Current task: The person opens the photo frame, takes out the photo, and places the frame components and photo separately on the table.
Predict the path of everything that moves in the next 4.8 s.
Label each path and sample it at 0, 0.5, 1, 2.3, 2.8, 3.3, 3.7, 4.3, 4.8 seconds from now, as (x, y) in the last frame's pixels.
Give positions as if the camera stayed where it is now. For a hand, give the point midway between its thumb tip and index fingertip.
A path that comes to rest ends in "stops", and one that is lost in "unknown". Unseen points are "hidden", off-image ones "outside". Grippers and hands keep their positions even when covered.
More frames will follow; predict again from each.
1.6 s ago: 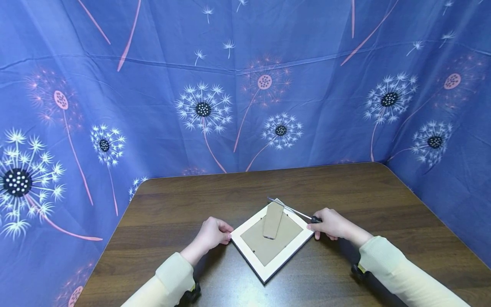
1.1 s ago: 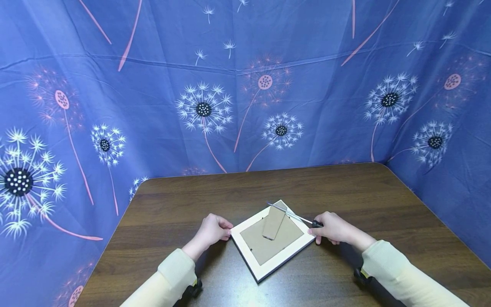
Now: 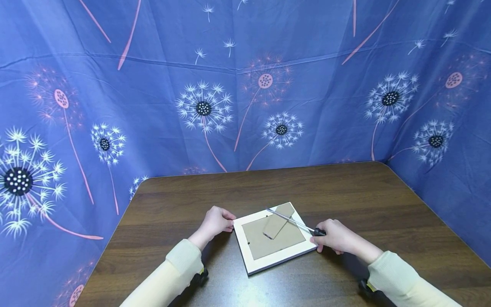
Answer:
black-handled screwdriver: (305, 228) (304, 230) (305, 234) (302, 239) (305, 233) (298, 230) (296, 230) stops
left hand: (239, 224) (239, 221) (240, 219) (243, 215) (242, 219) (242, 233) (243, 238) stops
right hand: (320, 244) (319, 247) (319, 250) (318, 255) (320, 249) (316, 240) (313, 240) stops

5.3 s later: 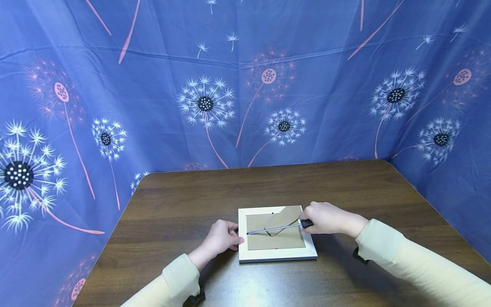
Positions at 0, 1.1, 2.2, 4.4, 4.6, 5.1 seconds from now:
black-handled screwdriver: (292, 226) (283, 219) (266, 212) (255, 211) (263, 210) (279, 219)
right hand: (310, 234) (304, 224) (285, 212) (272, 209) (277, 211) (300, 222)

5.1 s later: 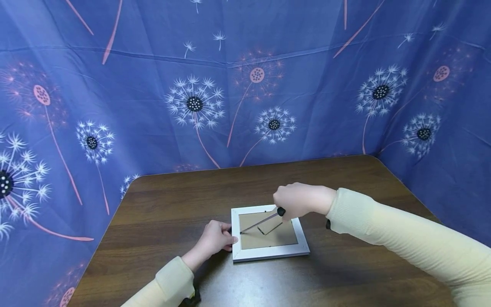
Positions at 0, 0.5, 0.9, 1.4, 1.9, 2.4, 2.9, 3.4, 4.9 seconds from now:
black-handled screwdriver: (271, 217) (282, 223) (286, 228) (287, 204) (291, 190) (289, 191) (287, 192) (287, 194) (293, 198)
left hand: (240, 236) (239, 236) (238, 236) (239, 241) (239, 251) (239, 255) (239, 255) (240, 255) (236, 247)
right hand: (291, 219) (301, 231) (303, 237) (301, 215) (300, 202) (297, 205) (296, 207) (297, 208) (302, 213)

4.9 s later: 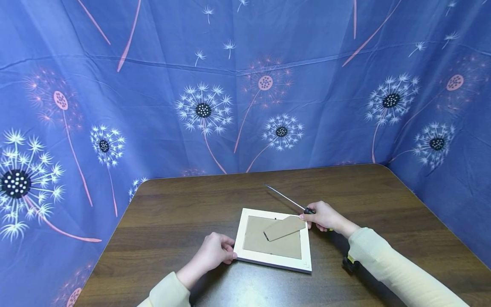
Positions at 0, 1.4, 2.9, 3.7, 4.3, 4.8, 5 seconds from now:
black-handled screwdriver: (299, 206) (305, 214) (308, 224) (308, 229) (307, 234) (305, 239) (304, 240)
left hand: (241, 254) (240, 247) (238, 237) (238, 231) (239, 226) (241, 222) (242, 220)
right hand: (309, 221) (315, 229) (321, 240) (320, 246) (320, 251) (319, 255) (319, 257)

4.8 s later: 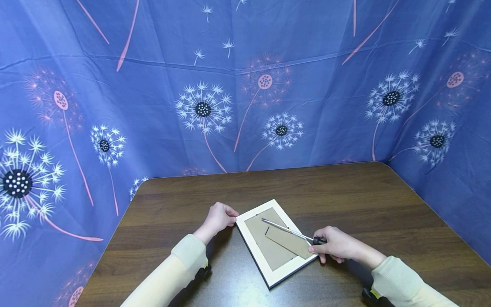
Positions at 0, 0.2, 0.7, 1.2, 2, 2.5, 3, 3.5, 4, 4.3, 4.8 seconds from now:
black-handled screwdriver: (305, 237) (304, 238) (302, 243) (299, 248) (297, 250) (295, 252) (293, 254) (303, 236) (334, 221) (347, 222) (354, 225)
left hand: (241, 220) (242, 219) (244, 217) (246, 215) (248, 213) (249, 211) (250, 211) (248, 210) (248, 230) (250, 243) (258, 260)
right hand: (319, 254) (319, 255) (317, 260) (317, 266) (314, 268) (312, 270) (311, 272) (317, 252) (345, 232) (359, 232) (369, 235)

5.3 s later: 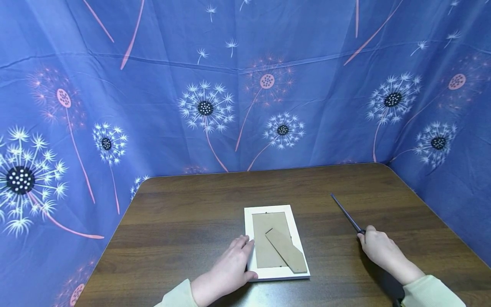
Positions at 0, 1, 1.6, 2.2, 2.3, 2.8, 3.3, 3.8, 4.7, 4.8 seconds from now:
black-handled screwdriver: (355, 225) (353, 226) (352, 226) (348, 220) (348, 219) (344, 214) stops
left hand: (260, 261) (268, 263) (295, 267) (303, 267) stops
right hand: (372, 239) (369, 241) (368, 240) (328, 210) (318, 206) (294, 201) (291, 207) (292, 207) (292, 204) (293, 203)

